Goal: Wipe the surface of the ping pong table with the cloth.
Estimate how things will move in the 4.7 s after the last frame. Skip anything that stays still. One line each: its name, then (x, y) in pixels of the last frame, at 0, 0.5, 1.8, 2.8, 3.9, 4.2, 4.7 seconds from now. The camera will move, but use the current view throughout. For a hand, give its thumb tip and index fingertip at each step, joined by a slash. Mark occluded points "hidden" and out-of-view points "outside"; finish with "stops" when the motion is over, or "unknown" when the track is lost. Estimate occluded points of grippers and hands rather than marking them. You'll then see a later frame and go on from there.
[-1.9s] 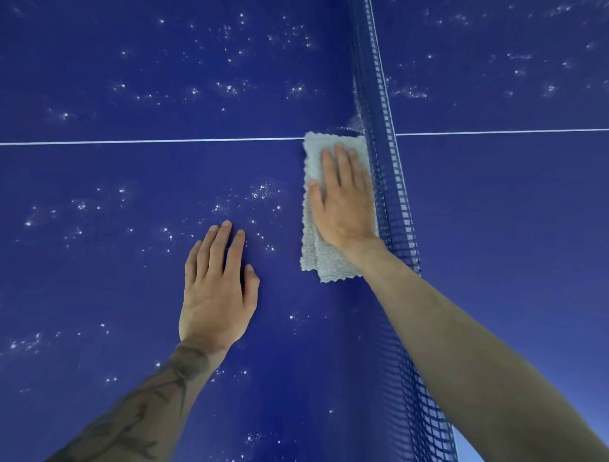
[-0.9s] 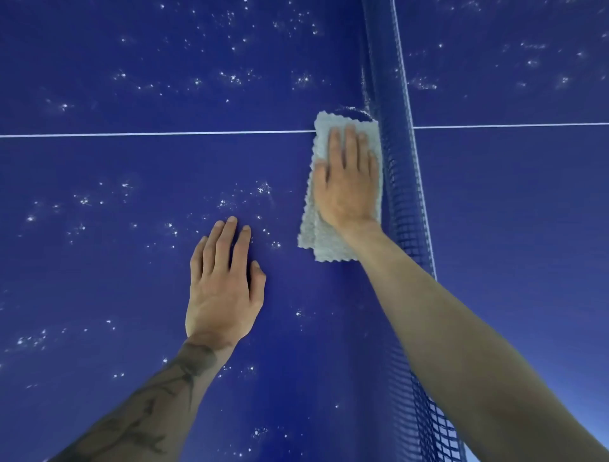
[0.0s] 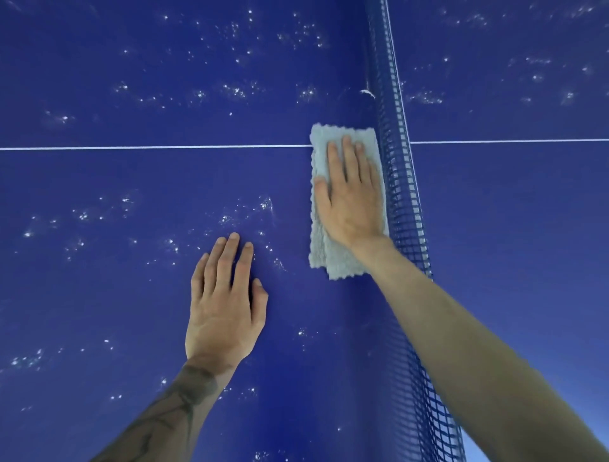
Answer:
light gray cloth with scalloped edges: (348, 201) (340, 232) (352, 332) (369, 334) (298, 440) (369, 409) (362, 423)
left hand: (249, 277)/(239, 244) (248, 278)/(237, 246) (225, 342)/(209, 304) (223, 343)/(210, 304) (206, 447)/(189, 398) stops
right hand: (322, 174)/(339, 141) (314, 207)/(323, 171) (320, 306)/(328, 263) (348, 304)/(372, 266) (264, 413)/(273, 363) (347, 378)/(374, 338) (337, 391)/(365, 351)

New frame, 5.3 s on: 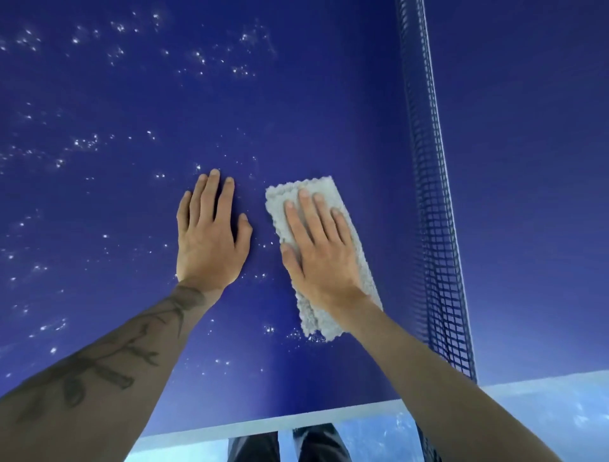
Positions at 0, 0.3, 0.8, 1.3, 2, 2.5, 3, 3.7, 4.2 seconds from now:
light gray cloth with scalloped edges: (323, 257) (378, 225) (369, 264) (366, 293) (391, 366) (385, 362) (321, 352) (218, 342) (197, 369)
left hand: (237, 212)/(221, 178) (236, 214)/(221, 178) (226, 289)/(212, 256) (231, 291)/(216, 258) (232, 293)/(217, 259) (228, 292)/(215, 258) (140, 308)/(129, 275) (117, 310)/(107, 274) (116, 310)/(106, 273)
right hand: (291, 238)/(298, 199) (358, 197)/(381, 165) (345, 236)/(369, 201) (336, 267)/(356, 230) (362, 337)/(375, 299) (358, 334)/(376, 297) (292, 327)/(308, 287) (189, 317)/(214, 278) (169, 344)/(186, 302)

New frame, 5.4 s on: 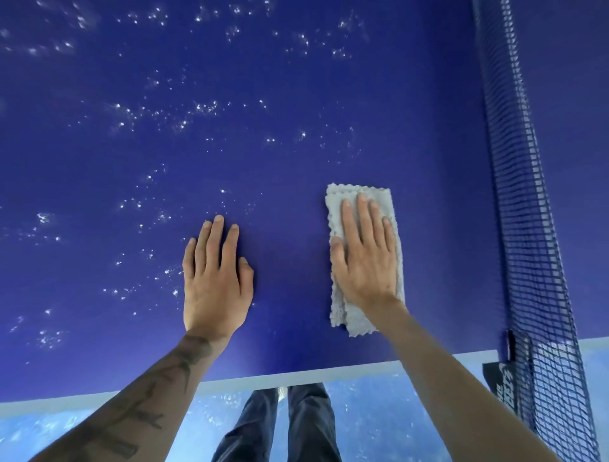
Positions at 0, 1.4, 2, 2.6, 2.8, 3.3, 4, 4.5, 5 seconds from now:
light gray cloth with scalloped edges: (366, 259) (319, 193) (362, 150) (336, 117) (308, 153) (325, 125) (351, 51) (329, 36) (333, 67)
left hand: (235, 257)/(224, 226) (223, 159)/(209, 131) (223, 160)/(209, 130) (223, 159)/(208, 131) (222, 158)/(209, 130) (222, 120)/(207, 94) stops
right hand: (339, 238)/(351, 202) (292, 176)/(296, 139) (341, 127)/(358, 97) (314, 91)/(335, 63) (281, 137)/(284, 102) (299, 106)/(304, 73) (331, 22)/outside (307, 8)/outside (305, 41)/(316, 15)

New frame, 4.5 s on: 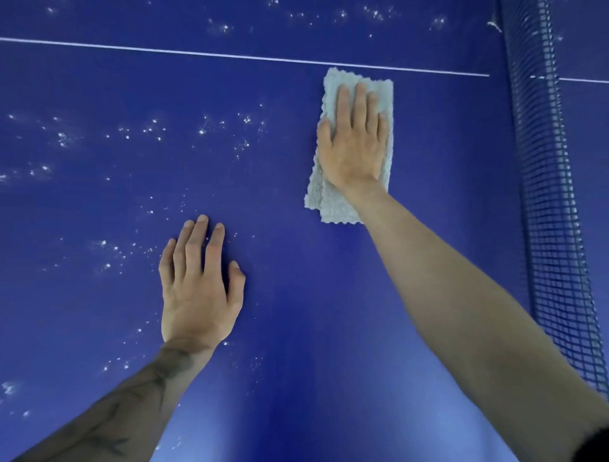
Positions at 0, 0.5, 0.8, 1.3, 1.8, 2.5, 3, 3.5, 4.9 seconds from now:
light gray cloth with scalloped edges: (352, 147) (356, 187) (356, 189) (315, 153) (259, 151) (215, 210) (225, 233) (192, 253) (197, 292)
left hand: (226, 259)/(208, 226) (225, 259)/(208, 226) (222, 261)/(210, 227) (149, 256)/(132, 219) (150, 256)/(134, 221) (149, 257)/(133, 221) (147, 258)/(129, 222) (115, 292)/(88, 256) (107, 294)/(91, 256)
right hand: (329, 121)/(351, 86) (326, 162)/(338, 127) (329, 164)/(347, 130) (289, 128)/(307, 95) (227, 127)/(235, 89) (179, 197)/(179, 156) (188, 218)/(191, 176) (155, 240)/(155, 196) (164, 275)/(171, 230)

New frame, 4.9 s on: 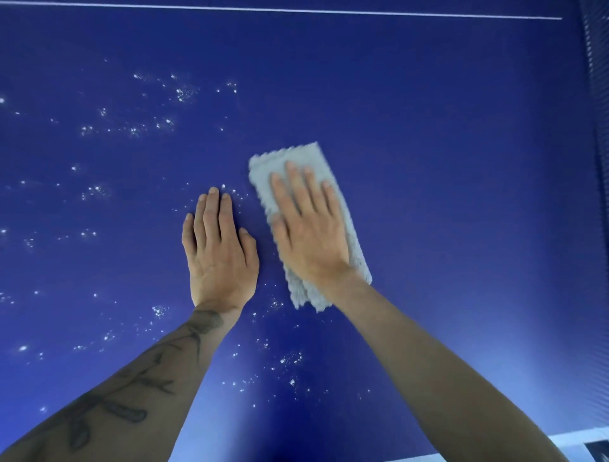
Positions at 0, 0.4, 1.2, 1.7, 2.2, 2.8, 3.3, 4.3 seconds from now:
light gray cloth with scalloped edges: (308, 226) (330, 226) (380, 276) (378, 277) (390, 289) (370, 300) (356, 325) (365, 354)
left hand: (232, 229)/(215, 196) (233, 229)/(216, 198) (218, 301)/(199, 269) (222, 312)/(201, 279) (222, 312)/(201, 279) (223, 313)/(202, 280) (221, 316)/(205, 284) (223, 381)/(213, 344)
right hand: (282, 210)/(283, 171) (304, 203)/(317, 164) (356, 255)/(366, 216) (353, 257)/(363, 219) (366, 267)/(376, 228) (343, 280)/(354, 240) (328, 307)/(341, 266) (341, 332)/(357, 292)

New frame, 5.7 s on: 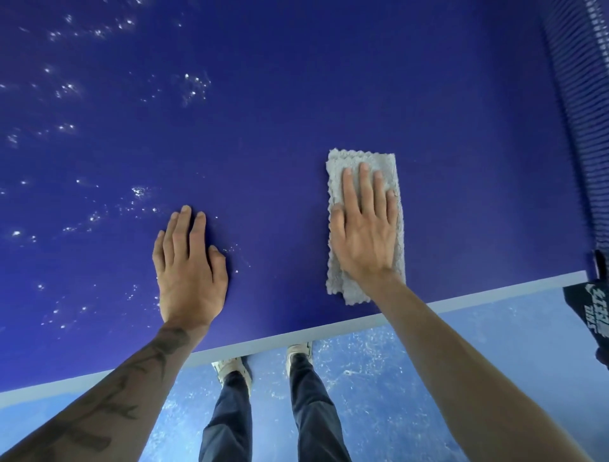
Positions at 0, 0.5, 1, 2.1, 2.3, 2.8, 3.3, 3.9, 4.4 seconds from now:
light gray cloth with scalloped edges: (365, 226) (321, 250) (236, 285) (147, 289) (156, 322) (168, 289) (171, 246) (206, 169) (200, 149)
left hand: (204, 247)/(192, 215) (200, 247)/(190, 216) (35, 257)/(25, 225) (32, 255)/(21, 221) (31, 254)/(20, 220) (30, 254)/(21, 220) (30, 253)/(23, 219) (44, 152)/(31, 128) (47, 145)/(32, 118)
right hand: (342, 204)/(354, 169) (297, 228)/(314, 192) (214, 261)/(237, 224) (122, 268)/(139, 228) (135, 304)/(142, 262) (144, 267)/(157, 228) (144, 225)/(152, 185) (177, 148)/(189, 111) (177, 129)/(190, 94)

